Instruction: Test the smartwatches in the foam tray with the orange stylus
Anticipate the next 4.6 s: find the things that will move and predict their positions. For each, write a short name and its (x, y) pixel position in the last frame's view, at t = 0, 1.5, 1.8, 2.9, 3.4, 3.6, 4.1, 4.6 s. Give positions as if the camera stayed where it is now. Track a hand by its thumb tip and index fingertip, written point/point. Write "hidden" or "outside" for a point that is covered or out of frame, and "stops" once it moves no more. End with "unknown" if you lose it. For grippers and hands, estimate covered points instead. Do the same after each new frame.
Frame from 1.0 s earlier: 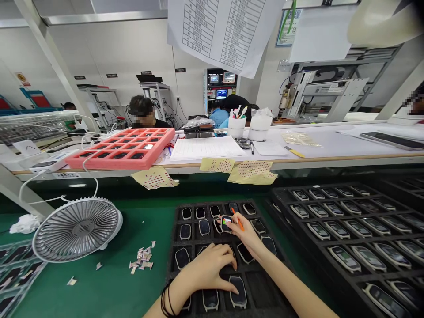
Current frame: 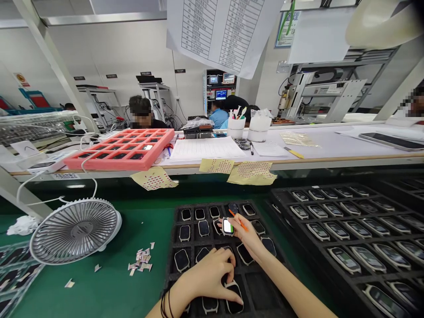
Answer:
orange stylus: (238, 221) (239, 218) (240, 222) (239, 225) (234, 247) (243, 251) (261, 276) (264, 282)
silver smartwatch: (228, 226) (233, 228) (231, 226) (228, 224) (222, 258) (216, 262) (207, 263) (212, 267)
silver smartwatch: (233, 297) (210, 232) (209, 232) (235, 286) (239, 296) stops
left hand: (245, 310)/(229, 286) (217, 231)/(213, 228) (219, 231)/(215, 229) (234, 301)/(239, 268) (219, 266)/(224, 241) (218, 266)/(218, 246) (219, 262)/(213, 249) (224, 267)/(218, 255)
right hand: (229, 218)/(239, 225) (229, 220)/(242, 225) (228, 222)/(241, 225) (227, 225)/(238, 224) (220, 250)/(232, 253) (234, 246)/(236, 256) (261, 261)/(243, 284) (265, 267)/(249, 297)

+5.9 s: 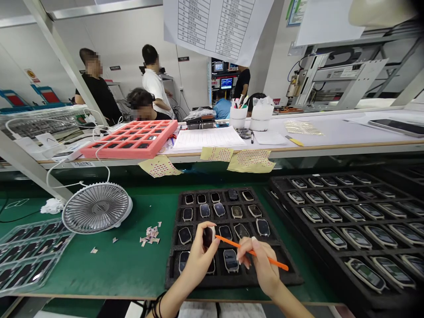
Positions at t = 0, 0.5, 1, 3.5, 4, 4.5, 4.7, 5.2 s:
orange stylus: (252, 253) (285, 247) (283, 257) (141, 231) stops
silver smartwatch: (208, 237) (236, 245) (256, 273) stops
stack of silver smartwatches: hidden hidden hidden (206, 197) (218, 195) (232, 197) (223, 196) (194, 246)
left hand: (219, 237)/(215, 227) (240, 258)/(238, 230) (243, 257)/(243, 233) (206, 205)/(211, 198) (221, 203)/(224, 195) (230, 203)/(235, 195) (225, 204)/(228, 191) (190, 255)/(199, 228)
right hand: (253, 239)/(238, 262) (288, 234)/(270, 251) (283, 241)/(273, 264) unknown

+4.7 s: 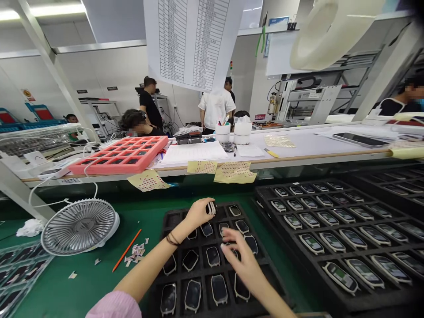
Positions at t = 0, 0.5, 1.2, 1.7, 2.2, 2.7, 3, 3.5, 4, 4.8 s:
stack of silver smartwatches: (211, 208) (180, 261) (176, 264) (172, 272) (168, 291) (175, 279) (177, 274) (170, 285) (167, 302) (174, 290)
left hand: (212, 216)/(215, 202) (175, 271)/(185, 241) (141, 261)/(144, 264) (150, 293)/(158, 289) (153, 309)/(157, 302) (143, 268)/(144, 264) (135, 264)/(140, 262) (148, 299)/(159, 295) outside/(157, 304) (147, 245)/(145, 248)
right hand: (221, 248)/(218, 233) (170, 262)/(172, 245) (175, 250)/(170, 250) (171, 255)/(157, 261) (162, 275)/(154, 278) (170, 266)/(167, 255) (176, 257)/(166, 257) (167, 266)/(155, 268) (160, 286)/(154, 290) (169, 270)/(164, 267)

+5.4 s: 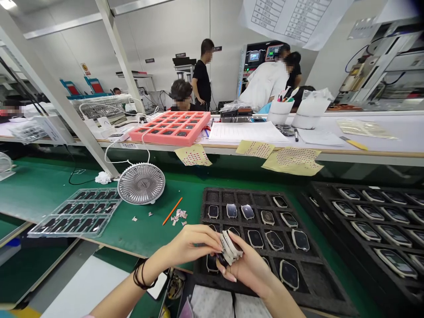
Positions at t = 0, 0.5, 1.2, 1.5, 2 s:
stack of silver smartwatches: (229, 248) (229, 261) (222, 271) (224, 267) (227, 256)
left hand: (218, 252)/(224, 254) (220, 266)/(222, 269) (219, 277)/(213, 258) (188, 219)/(190, 217) (188, 218)/(193, 219)
right hand: (226, 230)/(214, 239) (223, 242)/(216, 261) (215, 256)/(205, 258) (221, 249)/(205, 245) (223, 235)/(206, 235)

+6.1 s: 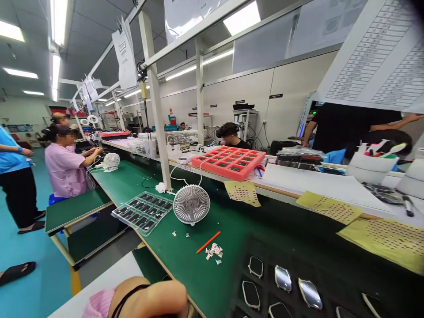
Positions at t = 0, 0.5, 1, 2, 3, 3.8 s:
stack of silver smartwatches: hidden hidden outside (315, 257) hidden hidden

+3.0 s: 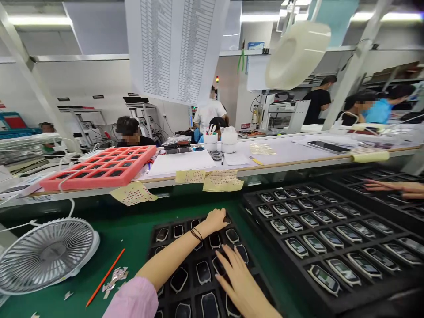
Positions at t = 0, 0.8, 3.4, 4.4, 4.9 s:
small stack of silver smartwatches: hidden (236, 232) (234, 227) (219, 237) (200, 233)
left hand: (227, 223)/(226, 216) (237, 243)/(240, 234) (237, 231)/(239, 227) (217, 248)/(223, 236) (201, 240)/(203, 230)
right hand: (218, 273)/(214, 251) (231, 282)/(222, 266) unknown

